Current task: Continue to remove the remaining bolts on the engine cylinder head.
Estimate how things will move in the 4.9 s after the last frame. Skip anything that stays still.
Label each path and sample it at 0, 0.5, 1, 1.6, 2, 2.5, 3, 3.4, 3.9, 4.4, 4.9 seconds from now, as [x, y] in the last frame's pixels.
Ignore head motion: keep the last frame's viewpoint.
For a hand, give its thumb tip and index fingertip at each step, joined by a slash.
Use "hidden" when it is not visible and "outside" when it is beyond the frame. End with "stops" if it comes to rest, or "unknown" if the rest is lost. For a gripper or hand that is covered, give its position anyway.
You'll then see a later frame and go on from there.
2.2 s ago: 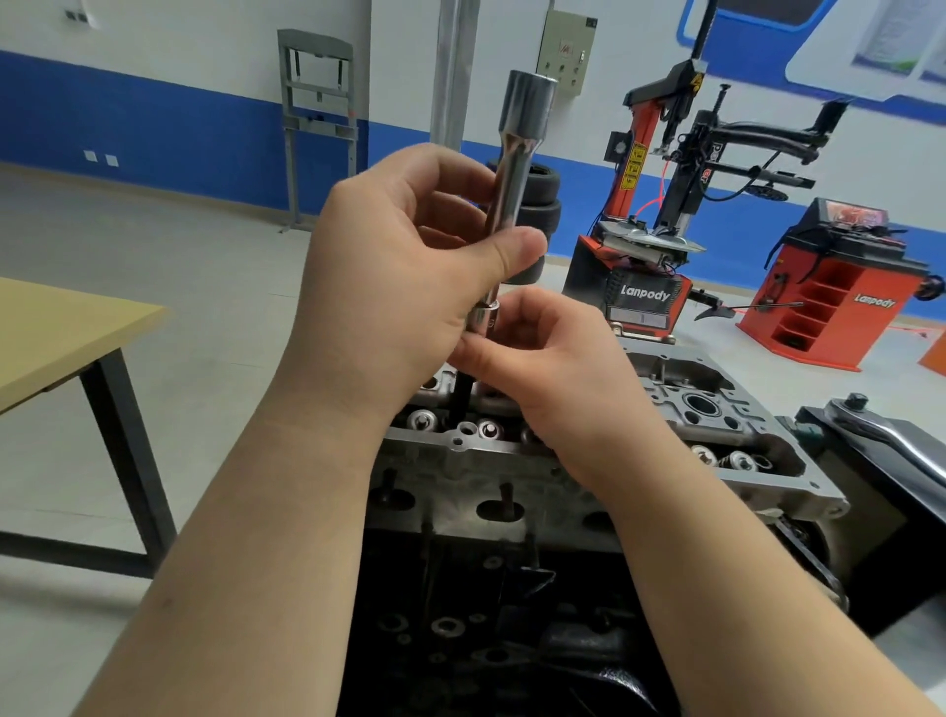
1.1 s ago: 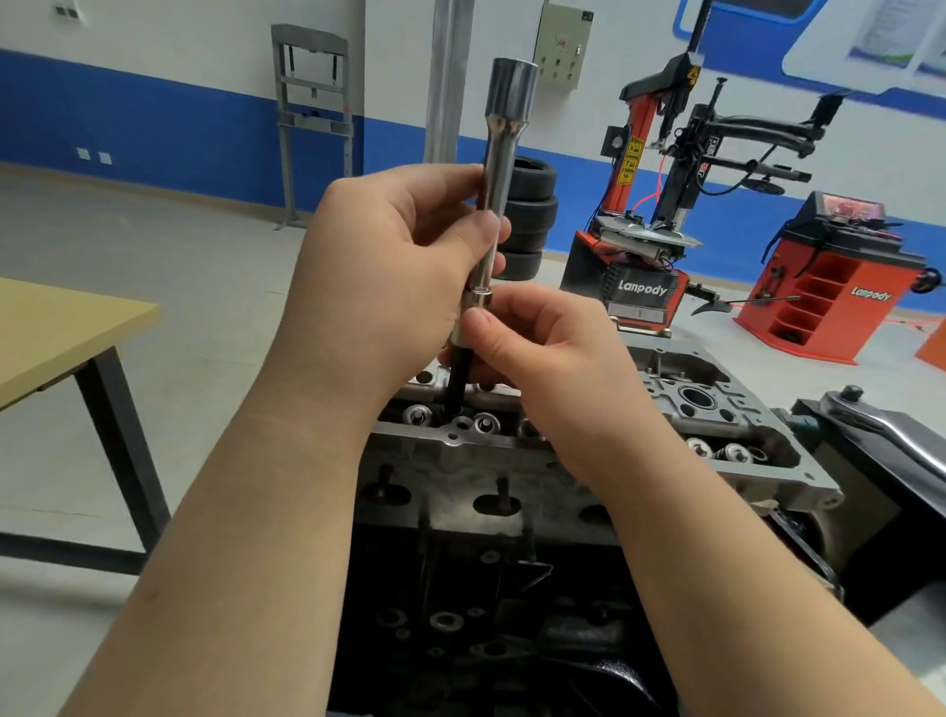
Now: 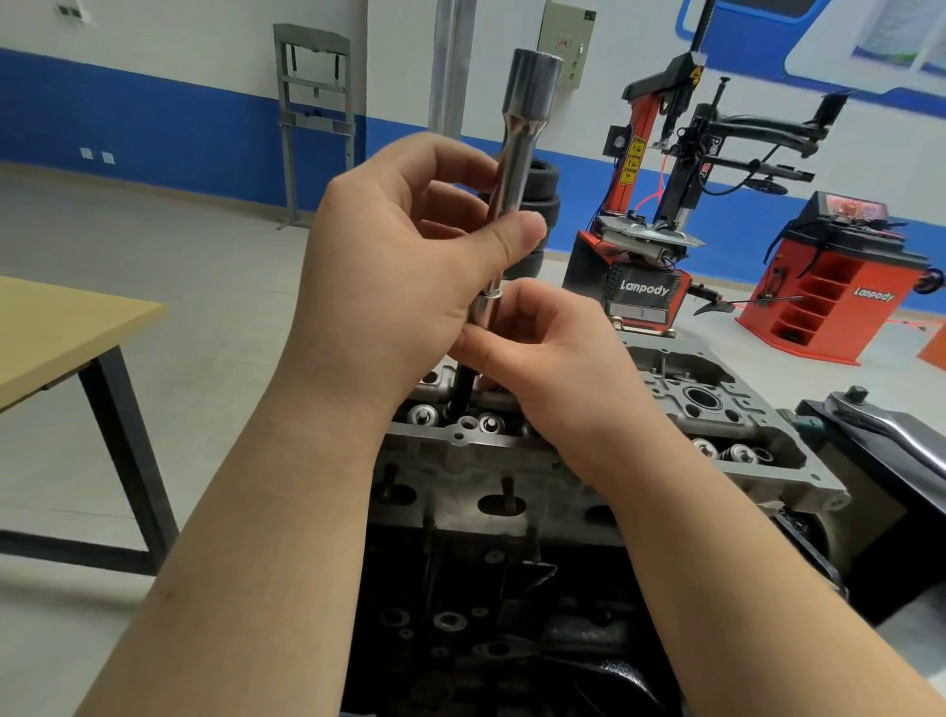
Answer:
chrome extension bar with black bit socket: [498, 237] [491, 236] [496, 238] [487, 240] [495, 244] [490, 236] [487, 235] [488, 230] [487, 229] [604, 193] [600, 206]
left hand: [537, 202]/[510, 165] [518, 193]/[512, 159] [511, 213]/[523, 179] [487, 233]/[505, 189] [497, 221]/[511, 196] [503, 216]/[537, 183] [491, 214]/[507, 175] [508, 206]/[527, 172] [460, 166]/[476, 173] [471, 405]/[496, 384] [465, 410]/[493, 399]
right hand: [444, 330]/[467, 334] [449, 326]/[465, 343] [453, 324]/[452, 341] [454, 324]/[448, 337] [451, 321]/[447, 338] [464, 316]/[458, 333] [463, 320]/[448, 335] [461, 318]/[451, 334] [450, 326]/[452, 334] [522, 282]/[508, 283] [527, 281]/[508, 290]

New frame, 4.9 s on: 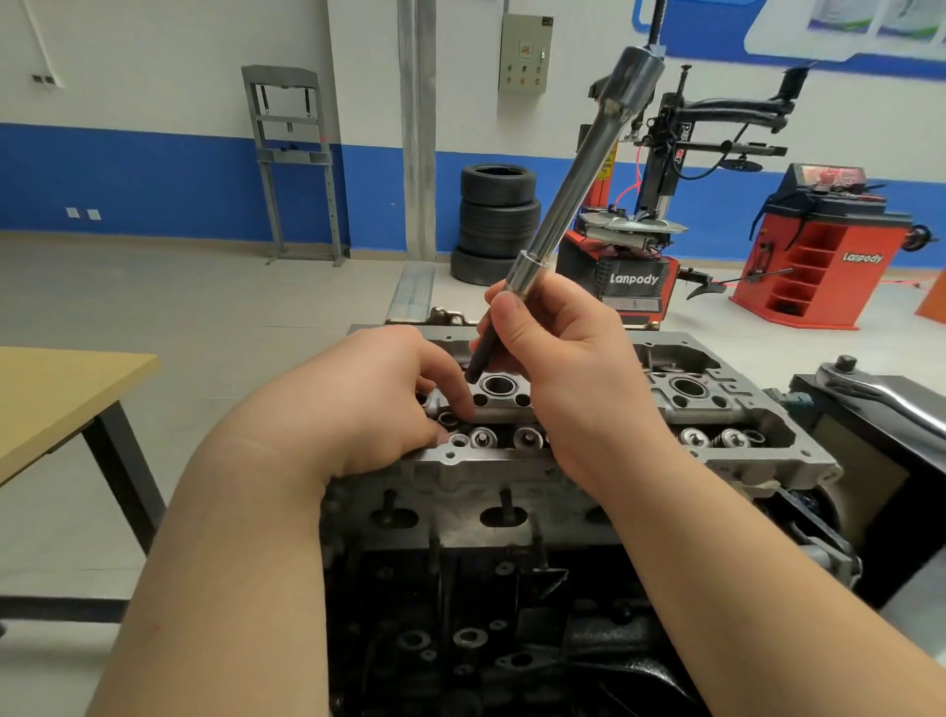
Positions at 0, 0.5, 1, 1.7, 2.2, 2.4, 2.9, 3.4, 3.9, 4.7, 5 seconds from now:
chrome extension bar with black bit socket: [559, 219] [558, 221] [593, 253] [673, 283] [601, 285] [585, 285] [593, 291] [604, 291] [608, 297] stops
long dark cylinder head bolt: [448, 424] [445, 389] [435, 300] [513, 311] [558, 251] [549, 243] [536, 252] [561, 285] [554, 299] [564, 297] [561, 293]
ratchet wrench with red and black handle: [909, 408] [909, 408] [909, 408] [909, 408] [909, 408] [909, 408] [909, 408] [909, 408] outside hidden hidden
left hand: [457, 428]/[482, 415] [468, 388]/[478, 372] [400, 207]/[428, 175] [556, 233]/[574, 242] [618, 223]/[618, 228] [603, 213]/[616, 203] [619, 231]/[631, 222] [629, 226]/[628, 225] [634, 236]/[624, 229] [642, 237]/[643, 217] [634, 235]/[649, 210]
right hand: [499, 298]/[483, 309] [499, 299]/[482, 307] [555, 306]/[563, 264] [630, 326]/[640, 299] [557, 349]/[561, 307] [554, 353]/[550, 305] [553, 342]/[562, 353] [770, 299]/[761, 279] [855, 410]/[848, 372] [672, 22]/[695, 139] [631, 36]/[697, 145]

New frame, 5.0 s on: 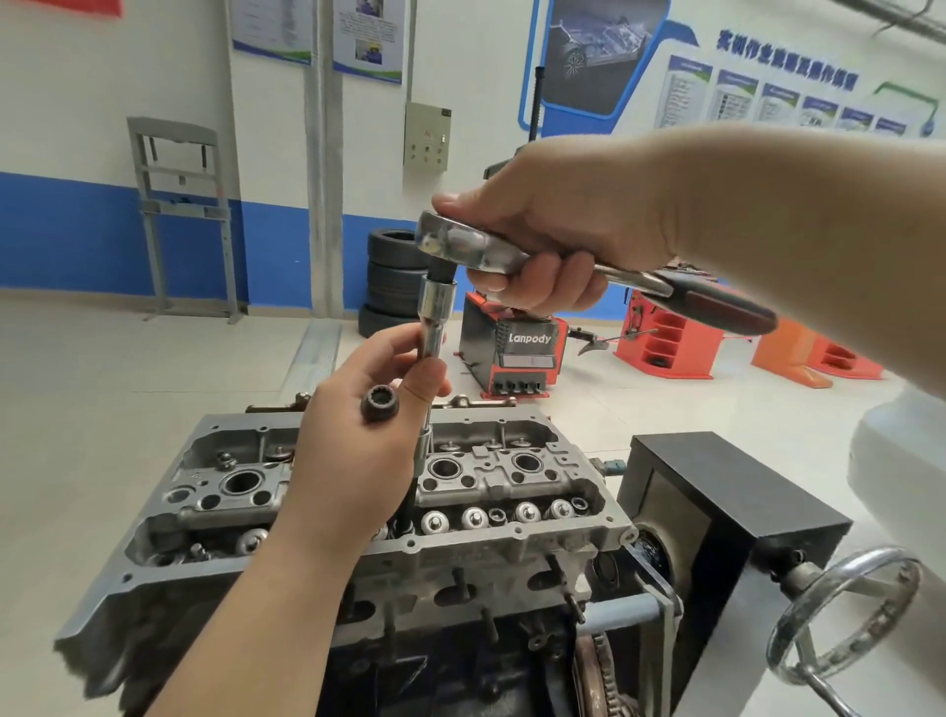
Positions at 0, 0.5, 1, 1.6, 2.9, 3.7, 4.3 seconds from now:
long dark cylinder head bolt: [380, 404] [360, 390] [372, 391] [372, 391] [347, 381] [366, 406] [359, 411]
ratchet wrench with red and black handle: [599, 271] [561, 263] [524, 256] [498, 270] [560, 273] [500, 295] [478, 288]
left hand: [439, 353]/[451, 333] [424, 347]/[420, 314] [422, 346]/[443, 351] [426, 347]/[444, 346] [407, 358]/[427, 360] [418, 383]/[438, 378] [416, 397]/[430, 392]
right hand: [431, 198]/[488, 282] [366, 213]/[439, 275] [384, 226]/[437, 256] [386, 234]/[430, 260] [323, 223]/[441, 265] [362, 239]/[424, 272] [362, 221]/[423, 269]

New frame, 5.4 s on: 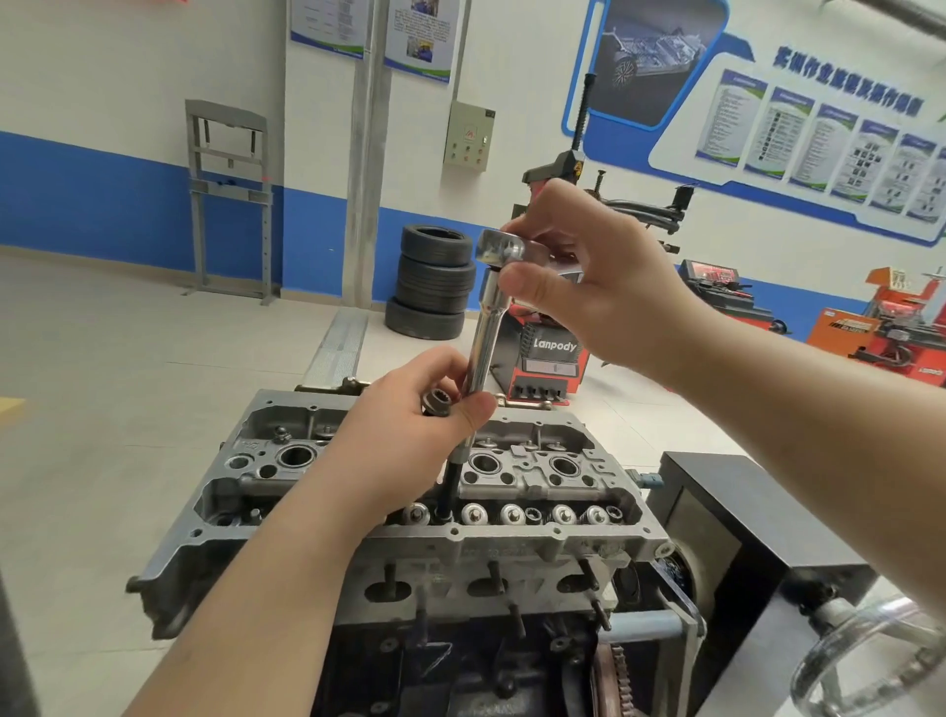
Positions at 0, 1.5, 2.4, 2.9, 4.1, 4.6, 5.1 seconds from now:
long dark cylinder head bolt: [438, 402] [433, 412] [433, 408] [428, 408] [408, 383] stops
ratchet wrench with red and black handle: [599, 275] [732, 439] [748, 490] [755, 494] [742, 525] stops
left hand: [491, 387]/[487, 383] [492, 389]/[489, 384] [492, 389]/[473, 374] [490, 390]/[477, 383] [481, 382]/[482, 369] stops
right hand: [503, 273]/[521, 252] [675, 440]/[677, 413] [688, 440]/[698, 444] [693, 447]/[707, 420] [448, 436]/[438, 414] [446, 446]/[436, 421] [434, 453]/[434, 420]

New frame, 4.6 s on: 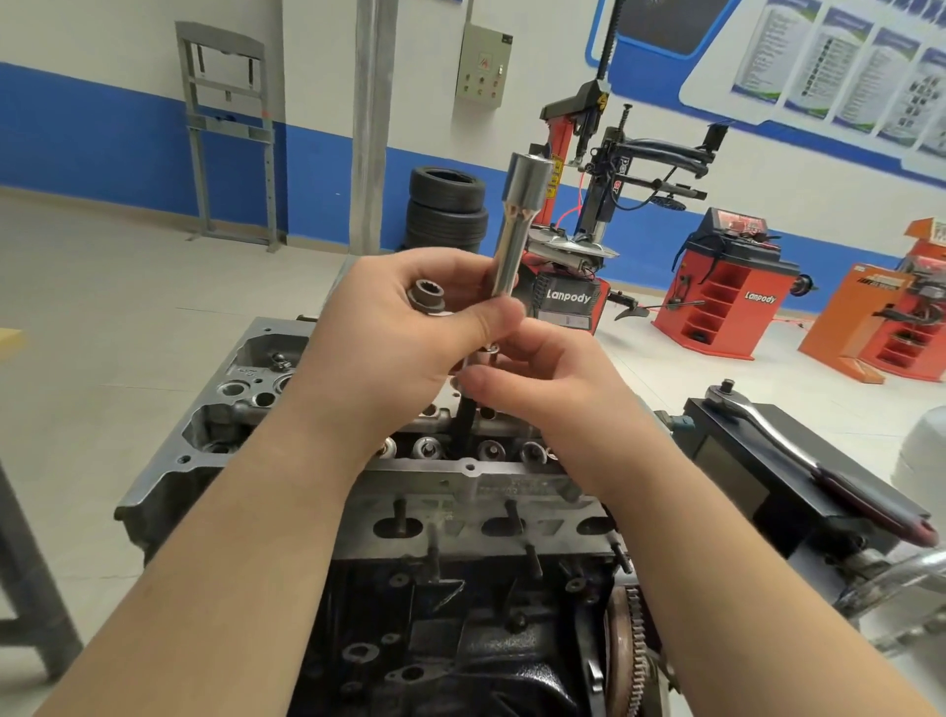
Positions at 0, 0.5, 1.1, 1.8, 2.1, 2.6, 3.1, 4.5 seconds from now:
right hand: [462, 374]/[451, 347] [448, 381]/[448, 346] [465, 366]/[487, 360] [468, 372]/[455, 360] [463, 373]/[466, 368] [471, 370]/[471, 373] [481, 365]/[457, 359] [453, 387]/[454, 357]

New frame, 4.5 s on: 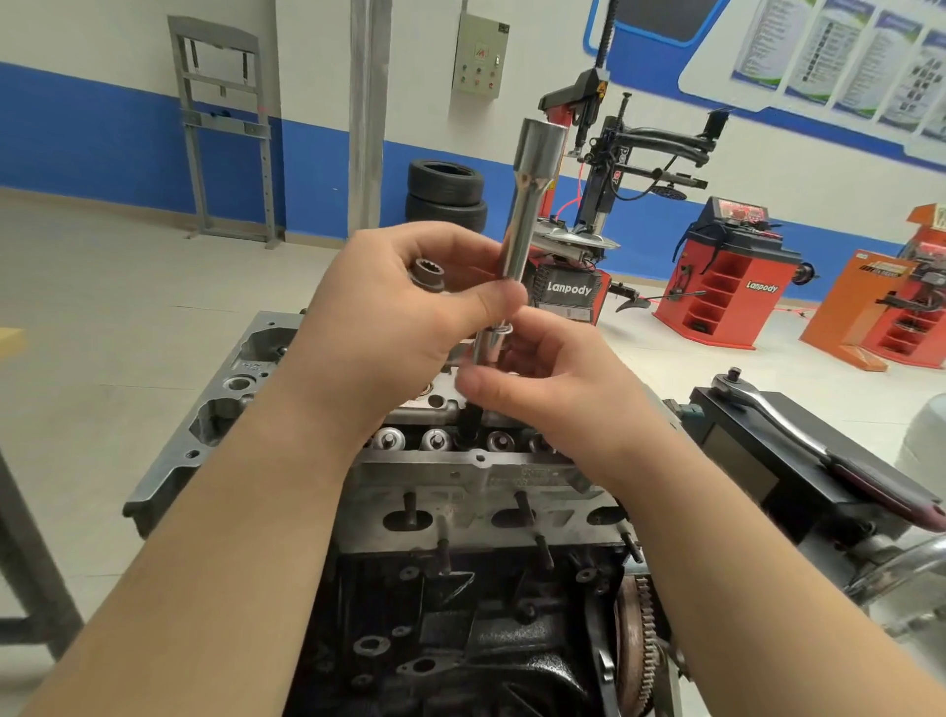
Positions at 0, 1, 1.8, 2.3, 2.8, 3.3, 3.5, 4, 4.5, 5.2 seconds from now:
chrome extension bar with black bit socket: [506, 284] [502, 276] [514, 278] [502, 273] [512, 271] [508, 268] [501, 267] [510, 269] [506, 265] [503, 262]
long dark cylinder head bolt: [427, 276] [436, 276] [430, 277] [425, 274] [435, 279] [447, 287] [434, 280] [429, 278] stops
left hand: [519, 288]/[508, 265] [533, 290]/[501, 282] [522, 293]/[508, 271] [521, 295]/[494, 266] [530, 285]/[513, 266] [519, 284]/[524, 257] [515, 288]/[516, 271] [495, 285]/[511, 249] [522, 293]/[510, 238] [512, 274]/[508, 254]
right hand: [462, 378]/[462, 347] [457, 368]/[476, 358] [457, 366]/[471, 342] [455, 369]/[484, 364] [468, 359]/[479, 360] [481, 355]/[484, 367] [464, 363]/[462, 349] [463, 363]/[474, 356] [463, 364]/[466, 333] [461, 379]/[483, 381]

